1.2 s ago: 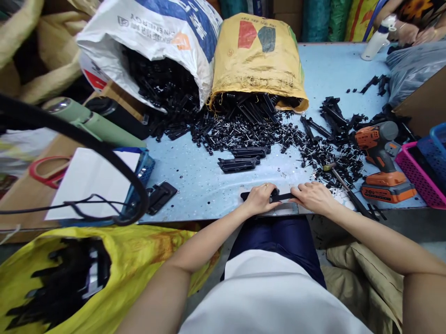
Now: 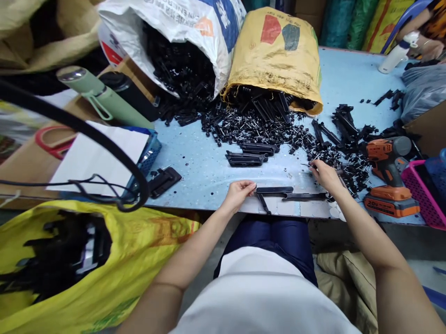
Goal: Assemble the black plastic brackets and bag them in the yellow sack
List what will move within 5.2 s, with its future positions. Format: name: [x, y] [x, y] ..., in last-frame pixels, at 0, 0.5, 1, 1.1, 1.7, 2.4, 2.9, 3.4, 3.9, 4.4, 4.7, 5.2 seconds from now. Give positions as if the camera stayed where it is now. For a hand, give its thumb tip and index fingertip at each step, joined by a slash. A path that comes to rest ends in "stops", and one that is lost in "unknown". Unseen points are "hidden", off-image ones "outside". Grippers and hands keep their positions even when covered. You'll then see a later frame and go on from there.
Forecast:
black plastic channel bracket: [275, 190] [275, 190] [274, 190] [275, 189] [277, 188] [284, 245] hidden hidden hidden hidden hidden hidden
long black plastic bracket bar: [305, 197] [305, 197] [301, 196] [301, 196] [301, 194] [298, 254] hidden hidden hidden hidden hidden hidden
black plastic channel bracket: hidden hidden hidden hidden hidden hidden [284, 105] [282, 145] [279, 188] [291, 190] [278, 189] [280, 189]
short black plastic brace: hidden hidden hidden hidden hidden hidden hidden hidden [244, 167] [256, 176] [262, 183] [266, 184]
left hand: [259, 184]/[255, 186] [263, 189]/[261, 190] [261, 188]/[259, 185] [261, 188]/[258, 184] [287, 191]/[278, 185] [263, 247]/[282, 217] [249, 154]/[245, 142] [205, 113]/[207, 118] [247, 166]/[243, 162] [257, 179]/[260, 173] [267, 183]/[270, 174] [266, 185]/[269, 173]
right hand: [310, 168]/[308, 167] [294, 183]/[293, 183] [289, 189]/[289, 190] [289, 194]/[287, 190] [293, 198]/[307, 197] [274, 195]/[262, 184] [285, 113]/[289, 111] [279, 148]/[280, 142] [277, 192]/[275, 182] [288, 194]/[285, 185] [276, 180]/[269, 172] [276, 188]/[270, 172]

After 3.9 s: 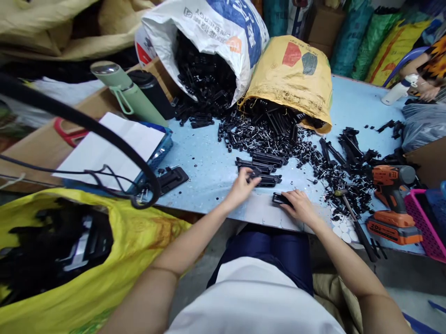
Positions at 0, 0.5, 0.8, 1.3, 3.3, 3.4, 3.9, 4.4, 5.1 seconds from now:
black plastic channel bracket: [284, 200] [295, 204] [285, 202] [289, 203] [264, 205] stops
short black plastic brace: [252, 175] [263, 185] [269, 194] [275, 196] hidden hidden hidden hidden hidden
long black plastic bracket bar: [325, 150] [325, 150] [325, 150] [325, 150] [325, 150] [325, 150] [325, 150] [325, 150] [290, 218]
left hand: [255, 175]/[252, 171] [263, 189]/[266, 183] [274, 195]/[277, 186] [275, 197]/[279, 185] [263, 205]/[270, 199] [263, 205]/[270, 199] [264, 205]/[270, 199] [268, 204]/[274, 198] [275, 208]/[281, 201]
right hand: [282, 204]/[280, 194] [293, 207]/[291, 198] [285, 193]/[276, 183] [285, 201]/[280, 184] unknown

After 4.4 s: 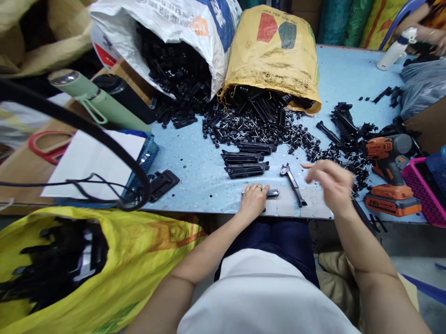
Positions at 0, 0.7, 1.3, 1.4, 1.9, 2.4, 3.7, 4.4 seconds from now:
long black plastic bracket bar: [294, 186] [288, 205] [285, 204] [284, 204] [284, 201] [287, 196] [295, 197] [294, 198]
left hand: [263, 195]/[269, 187] [270, 197]/[276, 189] [278, 212]/[272, 191] [278, 212]/[272, 191] [278, 207]/[272, 195] [279, 201]/[273, 190] [253, 187]/[252, 188] [253, 181]/[253, 183]

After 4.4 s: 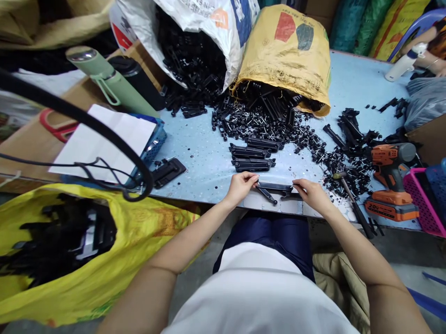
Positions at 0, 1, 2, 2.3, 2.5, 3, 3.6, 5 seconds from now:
black plastic channel bracket: [275, 186] [274, 188] [287, 261] [278, 250] [272, 204] hidden hidden hidden
short black plastic brace: [267, 195] hidden [276, 255] hidden hidden hidden hidden hidden
long black plastic bracket bar: [298, 197] [300, 196] [307, 267] [293, 256] [279, 208] hidden hidden hidden
black plastic channel bracket: hidden hidden hidden hidden hidden [297, 112] [298, 158] [298, 199]
left hand: [260, 176]/[259, 178] [289, 203]/[284, 188] [273, 235]/[274, 237] [258, 248]/[281, 228] [268, 223]/[273, 193] [229, 127]/[223, 119] [200, 113]/[206, 120] [249, 163]/[249, 155]
right hand: [295, 186]/[290, 184] [294, 199]/[288, 189] [313, 260]/[306, 244] [291, 222]/[268, 209] [266, 170]/[262, 159] [292, 118]/[298, 113] [292, 165]/[297, 159] outside

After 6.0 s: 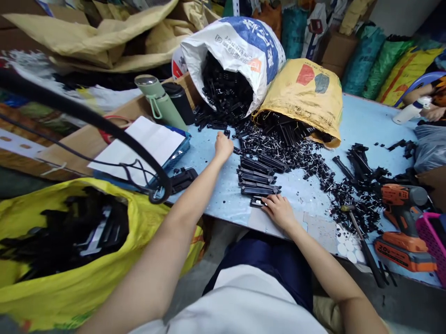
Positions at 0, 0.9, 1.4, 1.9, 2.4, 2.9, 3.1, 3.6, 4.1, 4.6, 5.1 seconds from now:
black plastic channel bracket: [265, 203] [284, 219] [291, 213] [288, 215] [281, 215] [274, 212] [275, 213] [270, 215] [268, 215] [273, 213] [283, 215]
short black plastic brace: hidden [268, 203] [273, 212] [276, 208] [268, 220] [261, 229] hidden hidden hidden hidden [267, 223]
long black plastic bracket bar: [344, 169] [344, 169] [344, 169] [344, 169] [341, 169] [306, 215] [309, 210] [300, 231] [301, 229] [307, 231] [315, 234]
right hand: [260, 207]/[259, 200] [279, 223]/[279, 211] [286, 218]/[280, 202] [288, 213]/[283, 198] [343, 170]/[343, 165] [305, 211]/[303, 204] [304, 215]/[305, 212] [295, 234]/[300, 231] [297, 230]/[301, 227] [299, 231]/[305, 227] [314, 204]/[313, 201]

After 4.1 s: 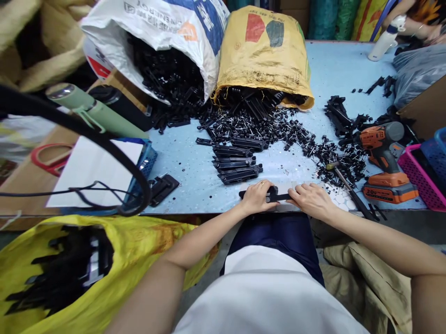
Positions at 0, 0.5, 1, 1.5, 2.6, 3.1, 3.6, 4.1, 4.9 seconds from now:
black plastic channel bracket: [259, 193] [263, 190] [274, 189] [275, 189] [275, 191] [275, 188] [279, 196] [295, 260] hidden
long black plastic bracket bar: [287, 197] [295, 196] [303, 197] [303, 197] [303, 197] [303, 197] [297, 204] [304, 271] hidden
left hand: [280, 203]/[273, 189] [285, 196]/[280, 184] [280, 143]/[283, 147] [253, 177]/[254, 180] [264, 200]/[258, 201] [268, 201]/[269, 201] [285, 198]/[274, 195] [268, 268]/[290, 242] [266, 158]/[255, 146]
right hand: [287, 198]/[292, 195] [291, 198]/[297, 193] [300, 170]/[300, 167] [289, 152]/[286, 152] [262, 196]/[255, 185] [260, 191]/[254, 186] [298, 208]/[309, 204] [279, 227]/[261, 223] [374, 152]/[380, 154]

